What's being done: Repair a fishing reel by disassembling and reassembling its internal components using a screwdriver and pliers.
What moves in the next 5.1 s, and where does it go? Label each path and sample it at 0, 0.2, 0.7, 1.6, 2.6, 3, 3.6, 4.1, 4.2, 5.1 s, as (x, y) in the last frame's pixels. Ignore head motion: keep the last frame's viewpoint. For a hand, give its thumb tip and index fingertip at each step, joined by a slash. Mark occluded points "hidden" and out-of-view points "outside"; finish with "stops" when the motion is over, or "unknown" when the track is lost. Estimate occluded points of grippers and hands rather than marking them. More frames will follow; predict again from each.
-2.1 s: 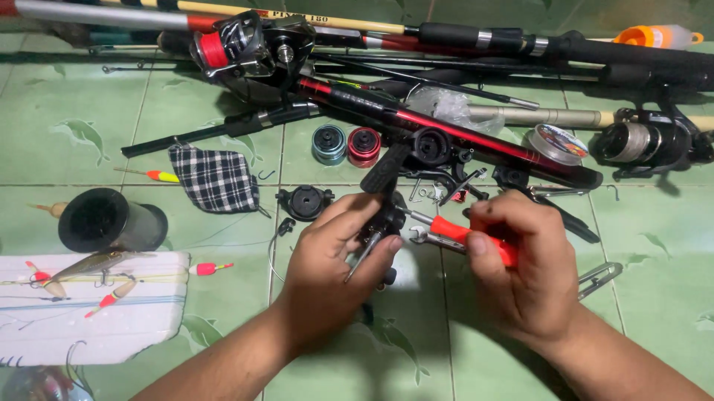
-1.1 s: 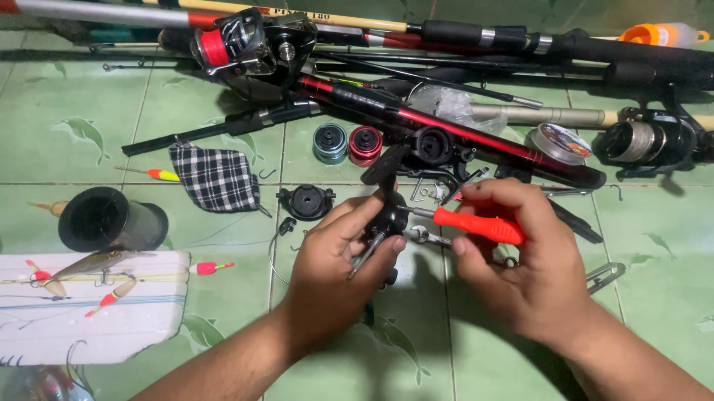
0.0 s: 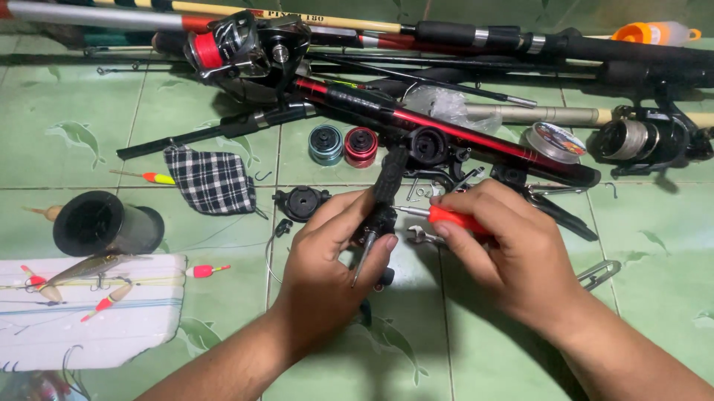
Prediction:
black fishing reel body: (380, 217) (383, 219) (396, 231) (398, 237) (399, 237) (399, 236) (364, 207) (331, 170) (333, 168) (366, 196)
orange-handled screwdriver: (448, 217) (450, 223) (466, 240) (457, 243) (453, 245) (454, 244) (449, 243) (384, 293) (384, 294) (419, 238)
left hand: (388, 246)/(388, 192) (391, 248)/(390, 181) (406, 258)/(407, 197) (407, 261)/(409, 204) (406, 259)/(405, 204) (405, 260)/(408, 203) (374, 232)/(371, 177) (338, 200)/(324, 159) (339, 200)/(324, 161) (345, 208)/(360, 174)
right hand: (443, 229)/(440, 207) (435, 235)/(444, 214) (427, 245)/(432, 225) (428, 240)/(430, 234) (422, 238)/(430, 232) (425, 236)/(432, 227) (419, 245)/(425, 239) (381, 295)/(376, 285) (383, 296)/(372, 286) (421, 250)/(410, 219)

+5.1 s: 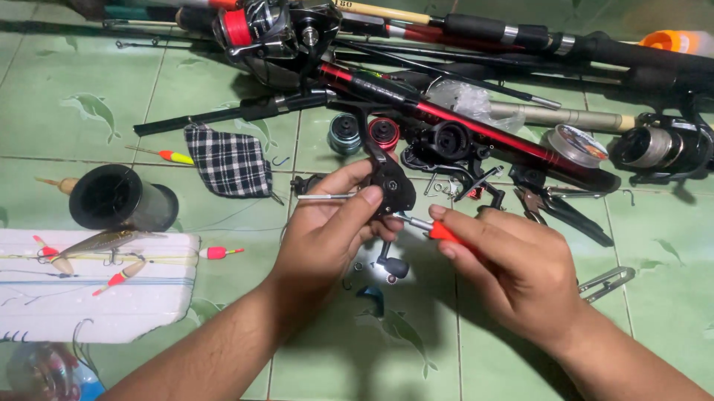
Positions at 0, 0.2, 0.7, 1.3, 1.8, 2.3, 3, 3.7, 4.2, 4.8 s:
black fishing reel body: (392, 187) (393, 200) (398, 200) (397, 196) (399, 197) (395, 199) (398, 203) (391, 198) (393, 198) (403, 209)
orange-handled screwdriver: (444, 233) (461, 244) (463, 245) (459, 239) (462, 235) (461, 232) (462, 237) (459, 229) (460, 221) (454, 254)
left hand: (372, 198)/(385, 165) (378, 198)/(406, 167) (393, 217)/(414, 176) (403, 230)/(410, 171) (406, 231)/(412, 176) (405, 230)/(404, 177) (403, 221)/(412, 192) (397, 219)/(402, 184) (398, 218)/(404, 186) (405, 224)/(416, 193)
right hand: (446, 245)/(436, 213) (453, 256)/(462, 236) (454, 257)/(463, 243) (473, 234)/(455, 240) (472, 234)/(482, 218) (469, 228)/(486, 212) (472, 238)/(483, 205) (463, 249)/(473, 203) (464, 233)/(458, 214) (420, 253)/(424, 233)

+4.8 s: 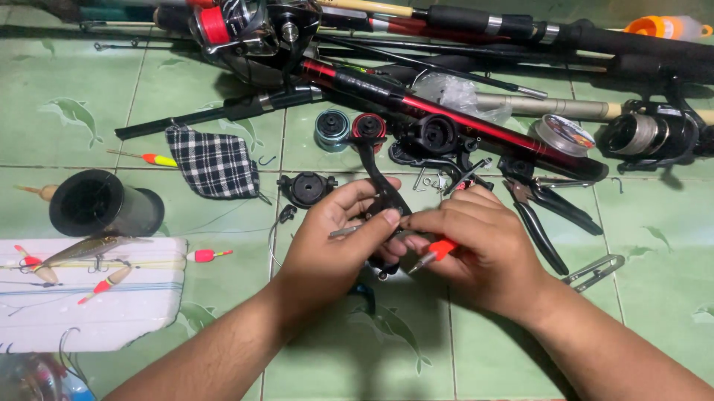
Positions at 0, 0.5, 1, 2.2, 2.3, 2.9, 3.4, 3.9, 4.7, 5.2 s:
black fishing reel body: (388, 205) (394, 209) (345, 165) (362, 179) (366, 190) (382, 213) (387, 216) (385, 208) (380, 196) (388, 212)
orange-handled screwdriver: (441, 250) (437, 255) (425, 253) (469, 194) (458, 198) (451, 248) (453, 230) (453, 241) (465, 235) (469, 236)
left hand: (390, 221)/(402, 188) (398, 228)/(411, 197) (350, 182)/(352, 144) (350, 180)/(373, 147) (347, 179)/(382, 150) (358, 203)/(407, 180) (368, 206)/(409, 183) (361, 199)/(399, 167) (385, 237)/(394, 163) (404, 252)/(398, 189)
right hand: (407, 249)/(410, 229) (407, 250)/(415, 238) (394, 262)/(399, 247) (476, 210)/(476, 179) (462, 215)/(462, 189) (445, 257)/(449, 233) (448, 241)/(458, 218) (450, 248)/(457, 228) (462, 236)/(470, 221) (473, 237)/(477, 225)

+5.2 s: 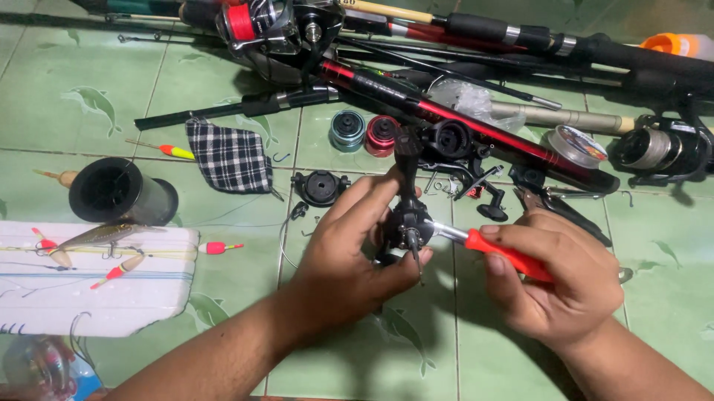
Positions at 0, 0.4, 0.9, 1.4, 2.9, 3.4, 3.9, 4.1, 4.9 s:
black fishing reel body: (408, 217) (407, 216) (408, 209) (382, 235) (386, 220) (383, 219) (378, 213) stops
orange-handled screwdriver: (486, 245) (478, 243) (494, 181) (503, 229) (471, 252) (469, 249) (461, 237) (451, 231) (459, 237)
left hand: (423, 257)/(420, 195) (422, 253)/(423, 176) (410, 257)/(413, 166) (424, 262)/(400, 221) (388, 210)/(404, 215) (388, 211)/(401, 209) (385, 212)/(392, 201) (390, 217)/(390, 190) (378, 209)/(388, 205)
right hand: (491, 246)/(496, 234) (478, 249)/(487, 235) (475, 231)/(469, 185) (514, 253)/(552, 216) (489, 265)/(494, 248) (489, 259)/(494, 243) (483, 237)/(479, 235) (491, 214)/(463, 241) (470, 251)/(483, 235)

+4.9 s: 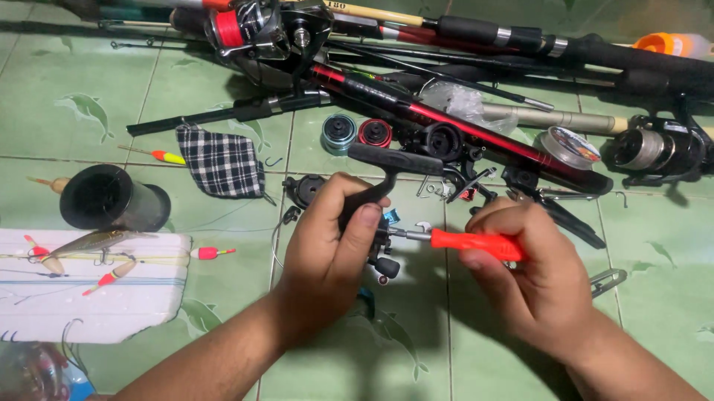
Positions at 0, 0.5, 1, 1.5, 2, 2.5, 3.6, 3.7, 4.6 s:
black fishing reel body: (369, 217) (378, 216) (376, 215) (373, 216) (368, 213) (370, 214) (322, 178) (325, 181) (334, 191)
orange-handled screwdriver: (456, 241) (456, 237) (458, 236) (456, 234) (454, 232) (453, 232) (384, 259) (380, 260) (405, 261)
left hand: (374, 214)/(384, 210) (381, 208)/(393, 209) (378, 208)/(395, 208) (377, 208)/(393, 210) (373, 207)/(388, 206) (374, 209)/(387, 206) (310, 163)/(331, 159) (314, 167)/(332, 162) (330, 174)/(346, 170)
right hand: (468, 255)/(480, 239) (477, 244)/(473, 216) (472, 260)/(490, 210) (469, 256)/(477, 214) (467, 254)/(478, 210) (463, 253)/(477, 214) (394, 268)/(381, 250) (387, 269)/(378, 252) (408, 277)/(396, 250)

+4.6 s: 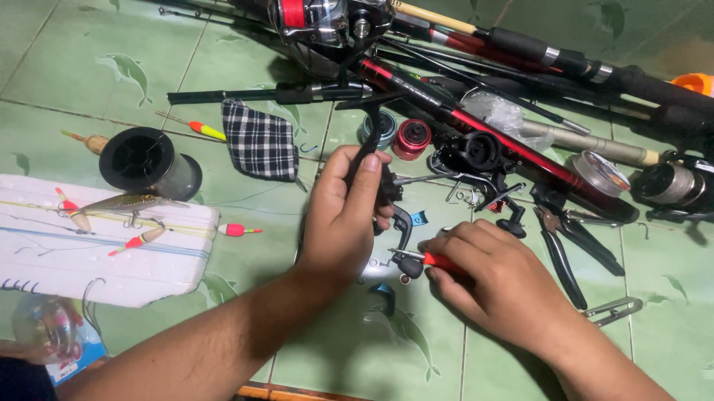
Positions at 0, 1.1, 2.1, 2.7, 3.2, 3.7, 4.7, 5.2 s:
black fishing reel body: (376, 182) (381, 187) (408, 214) (413, 215) (417, 217) (420, 222) (412, 212) (414, 212)
orange-handled screwdriver: (435, 261) (429, 268) (491, 258) (495, 257) (496, 260) (487, 250) (495, 257) (488, 252)
left hand: (375, 164)/(389, 163) (377, 164)/(398, 171) (411, 202)/(426, 202) (423, 216)/(431, 200) (430, 220)/(435, 199) (439, 229)/(444, 204) (415, 201)/(430, 201) (424, 211)/(430, 191)
right hand: (437, 277)/(427, 248) (437, 285)/(414, 253) (506, 262)/(510, 258) (509, 253)/(511, 259) (513, 260)/(515, 260) (513, 222)/(487, 234) (510, 264)/(539, 236) (515, 234)/(503, 227)

